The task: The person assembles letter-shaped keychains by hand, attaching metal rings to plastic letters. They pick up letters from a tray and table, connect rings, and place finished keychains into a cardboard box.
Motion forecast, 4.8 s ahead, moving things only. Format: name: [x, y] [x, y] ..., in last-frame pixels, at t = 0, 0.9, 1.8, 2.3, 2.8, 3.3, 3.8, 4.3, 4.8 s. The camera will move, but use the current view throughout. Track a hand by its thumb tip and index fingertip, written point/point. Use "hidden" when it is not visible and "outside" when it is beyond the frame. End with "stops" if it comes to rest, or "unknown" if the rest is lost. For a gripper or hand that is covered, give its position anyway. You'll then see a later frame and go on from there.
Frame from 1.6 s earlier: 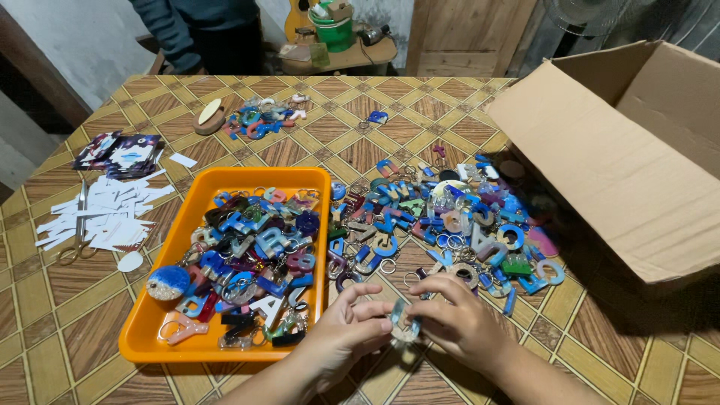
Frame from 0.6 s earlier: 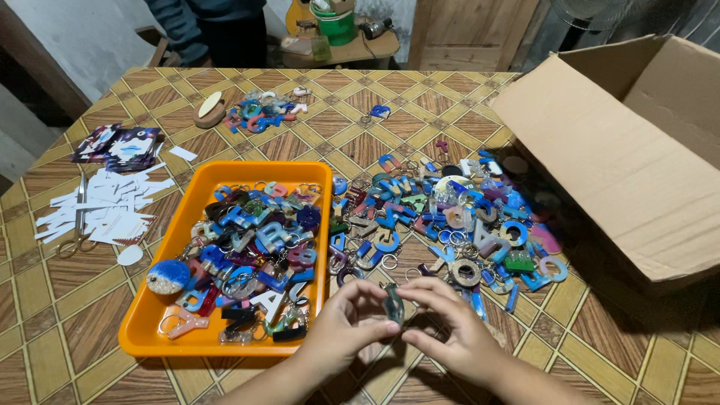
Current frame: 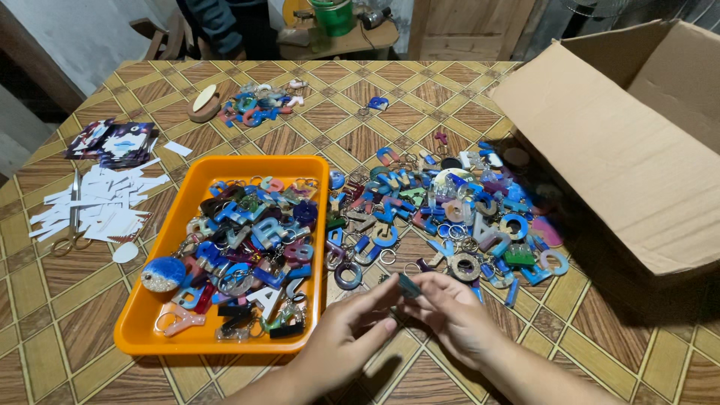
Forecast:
dark teal letter U keychain: [408, 287] [410, 281] [395, 299] [407, 286] [404, 286] [407, 288] [401, 294] [350, 256] [288, 218]
left hand: [394, 325]/[399, 274] [383, 306]/[390, 287] [361, 282]/[341, 242] [396, 323]/[392, 271] [387, 310]/[391, 274] [388, 314]/[390, 295] [389, 308]/[383, 291] [349, 278]/[333, 256] [283, 233]/[281, 212]
right hand: [424, 287]/[412, 287] [425, 279]/[418, 280] [410, 298]/[409, 298] [421, 287]/[416, 289] [419, 292]/[415, 290] [420, 291]/[416, 290] [419, 298]/[417, 297] [433, 287]/[413, 293] [426, 287]/[406, 302]

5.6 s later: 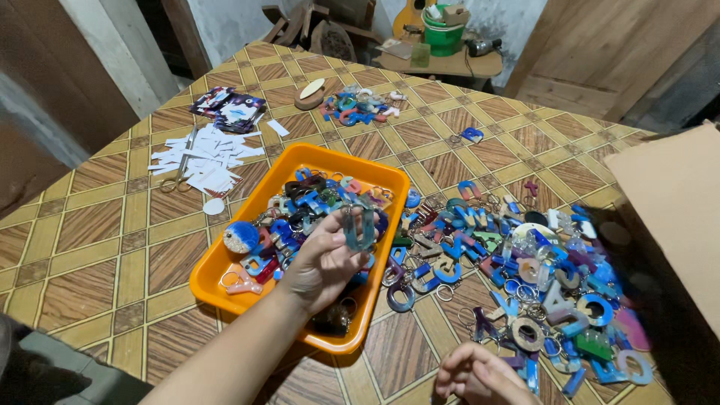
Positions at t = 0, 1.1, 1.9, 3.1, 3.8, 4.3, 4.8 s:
dark teal letter U keychain: [359, 228] [339, 208] [314, 179] stops
dark purple letter Y keychain: [484, 324] [484, 324] [484, 324] [456, 341] [455, 353] [457, 354] [459, 375]
left hand: [346, 239]/[357, 211] [338, 219]/[326, 183] [355, 254]/[356, 217] [448, 365]/[459, 317] [438, 341]/[443, 320] [443, 360]/[443, 328] [443, 371]/[446, 334]
right hand: [472, 361]/[446, 367] [475, 353]/[448, 358] [495, 342]/[481, 337] [469, 350]/[461, 328] [471, 359]/[474, 347] [473, 355]/[474, 327] [487, 335]/[485, 313]

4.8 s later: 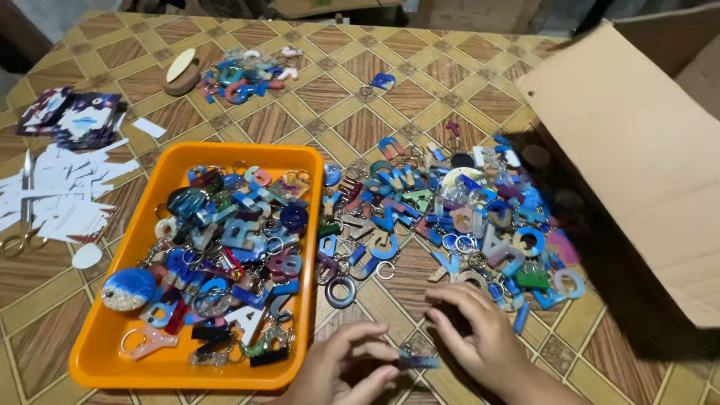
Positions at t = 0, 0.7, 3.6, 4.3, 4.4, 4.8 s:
dark purple letter Y keychain: [414, 361] [300, 257] hidden hidden hidden hidden
blue letter G keychain: [382, 246] [382, 246] [437, 269] [372, 282] [374, 278] [398, 274]
left hand: [394, 373]/[390, 330] [298, 271]/[307, 243] [336, 292]/[384, 345] [359, 290]/[360, 277] [359, 284]/[360, 273] [388, 288]/[381, 280]
right hand: [432, 314]/[425, 293] [430, 325]/[416, 314] [447, 296]/[441, 270] [384, 294]/[369, 281] [386, 288]/[374, 277] [405, 253]/[391, 255]

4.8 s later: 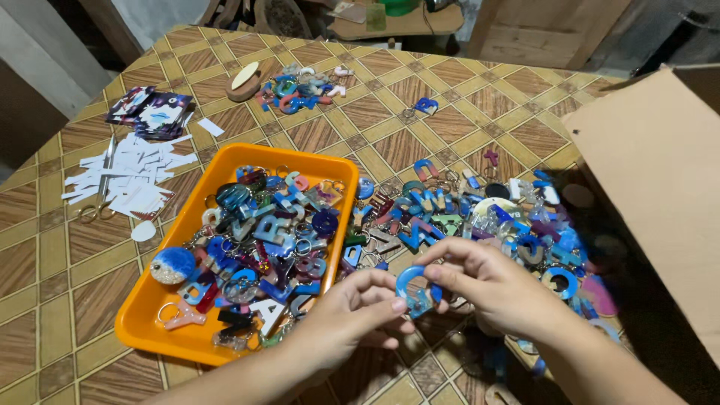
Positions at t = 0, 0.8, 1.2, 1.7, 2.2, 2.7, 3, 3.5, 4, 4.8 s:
blue letter G keychain: [416, 291] [385, 249] [398, 248] [402, 257] [373, 247] [365, 252] [373, 252] [377, 259] [337, 271] [270, 223]
left hand: [404, 303]/[399, 294] [367, 258]/[355, 230] [372, 260]/[372, 233] [382, 271]/[383, 240] [357, 276]/[352, 229] [332, 254]/[352, 209] [310, 251]/[349, 216] [299, 245]/[346, 215] [321, 239]/[341, 226] [277, 216]/[283, 204]
right hand: [426, 272]/[412, 272] [391, 243]/[392, 221] [402, 241]/[400, 224] [413, 283]/[410, 246] [387, 256]/[392, 245] [373, 273]/[385, 244] [379, 280]/[377, 264] [362, 286]/[376, 261] [380, 261]/[371, 249] [388, 292]/[389, 285]

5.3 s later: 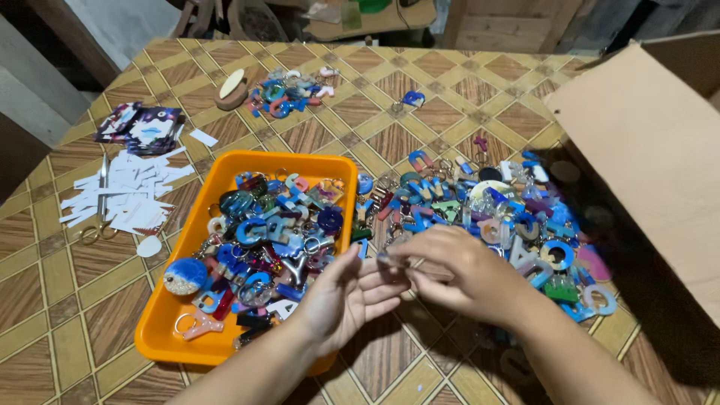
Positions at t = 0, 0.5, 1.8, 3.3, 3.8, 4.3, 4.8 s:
blue and clear letter U keychain: [390, 261] [374, 250] [382, 269] [375, 272] [389, 249] [389, 255] [380, 261]
left hand: [357, 246]/[398, 261] [338, 244]/[372, 230] [352, 242]/[363, 231] [344, 236]/[357, 231] [369, 260]/[355, 257] [376, 268]/[383, 264] [379, 272]/[384, 272]
right hand: [409, 275]/[389, 256] [386, 281]/[378, 232] [396, 259]/[388, 256] [390, 263]/[381, 260] [406, 245]/[398, 240] [404, 245]/[392, 239] [395, 254]/[385, 247]

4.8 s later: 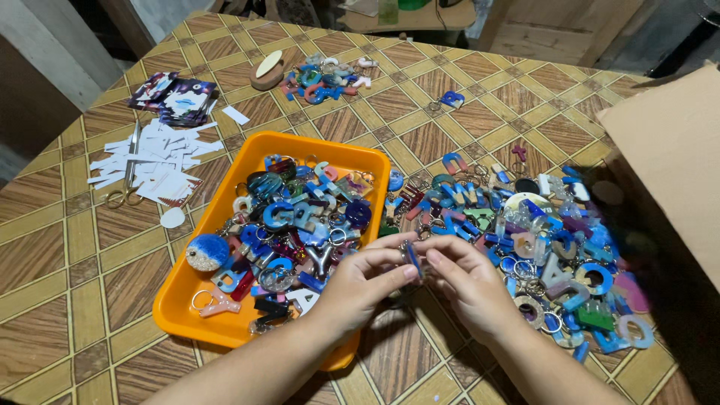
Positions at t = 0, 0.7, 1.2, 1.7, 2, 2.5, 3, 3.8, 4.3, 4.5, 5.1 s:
blue and clear letter U keychain: [413, 261] [405, 248] [416, 239] [417, 243] [429, 246] [423, 255] [423, 266] [421, 269] [422, 270] [422, 270] [425, 280]
left hand: [413, 272]/[418, 273] [405, 258]/[414, 251] [402, 258]/[406, 248] [402, 259]/[398, 239] [400, 254]/[408, 240] [414, 274]/[416, 243] [412, 277]/[419, 264] [408, 277]/[417, 263] [400, 273]/[414, 262] [400, 278]/[415, 266] [410, 289]/[419, 276]
right hand: [428, 256]/[417, 247] [416, 269]/[413, 254] [429, 260]/[429, 232] [426, 257]/[432, 233] [426, 255]/[427, 239] [436, 265]/[429, 252] [431, 277]/[425, 269] [433, 277]/[428, 262] [439, 277]/[435, 261] [436, 275]/[434, 262] [437, 279]/[429, 263]

